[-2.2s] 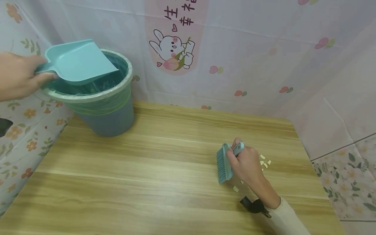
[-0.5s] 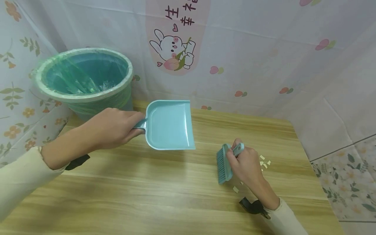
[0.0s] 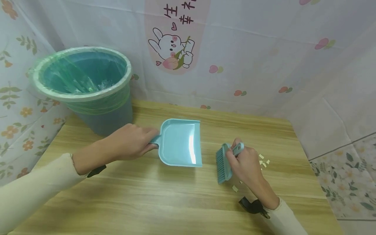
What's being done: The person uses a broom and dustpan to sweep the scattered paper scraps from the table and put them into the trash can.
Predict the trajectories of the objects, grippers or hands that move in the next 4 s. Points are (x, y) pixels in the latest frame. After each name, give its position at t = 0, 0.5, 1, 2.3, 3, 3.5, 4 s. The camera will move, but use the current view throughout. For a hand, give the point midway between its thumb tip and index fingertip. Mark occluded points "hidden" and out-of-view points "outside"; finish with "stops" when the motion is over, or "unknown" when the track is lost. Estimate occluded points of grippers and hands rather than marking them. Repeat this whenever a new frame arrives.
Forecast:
light blue plastic dustpan: (179, 143) (183, 157) (189, 163) (191, 166) stops
small light blue hand broom: (225, 161) (225, 162) (226, 161) (225, 161) (225, 161) (240, 159) (275, 160)
left hand: (157, 144) (163, 157) (170, 162) (174, 164) stops
right hand: (234, 153) (236, 153) (235, 153) (234, 153) (234, 153) (251, 151) (285, 152)

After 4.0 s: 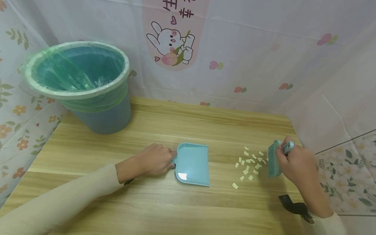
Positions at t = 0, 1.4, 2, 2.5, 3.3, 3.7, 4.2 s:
small light blue hand broom: (276, 157) (243, 156) (241, 143) (236, 150) (222, 148) (229, 151) (227, 160)
pale yellow paper scraps: (250, 164) (235, 164) (235, 163) (234, 164) (227, 165) (222, 166) (219, 164)
right hand: (285, 150) (249, 149) (245, 143) (242, 152) (226, 150) (233, 148) (230, 153)

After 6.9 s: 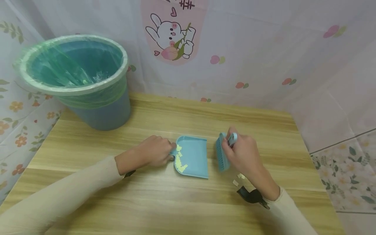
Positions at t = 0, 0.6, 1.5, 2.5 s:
light blue plastic dustpan: (191, 157) (191, 155) (185, 130) (146, 87)
pale yellow paper scraps: (180, 161) (181, 159) (172, 135) (132, 97)
left hand: (173, 155) (174, 154) (162, 131) (115, 93)

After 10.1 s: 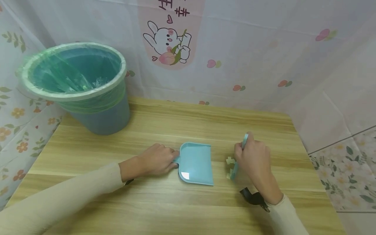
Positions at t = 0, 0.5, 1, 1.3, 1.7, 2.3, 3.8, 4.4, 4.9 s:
light blue plastic dustpan: (195, 164) (195, 163) (195, 163) (194, 164) (195, 164) (195, 164) (186, 155) (164, 109) (135, 79)
small light blue hand broom: (239, 157) (236, 151) (241, 161) (240, 168) (225, 164) (219, 152) (221, 160) (222, 161) (224, 161)
pale yellow paper scraps: (230, 166) (230, 164) (228, 170) (228, 170) (228, 170) (228, 170) (174, 152) (148, 112) (118, 86)
left hand: (178, 163) (178, 163) (178, 163) (177, 163) (178, 163) (178, 162) (165, 154) (136, 116) (104, 91)
right hand: (248, 147) (240, 152) (243, 161) (242, 158) (227, 153) (226, 146) (224, 151) (226, 152) (227, 152)

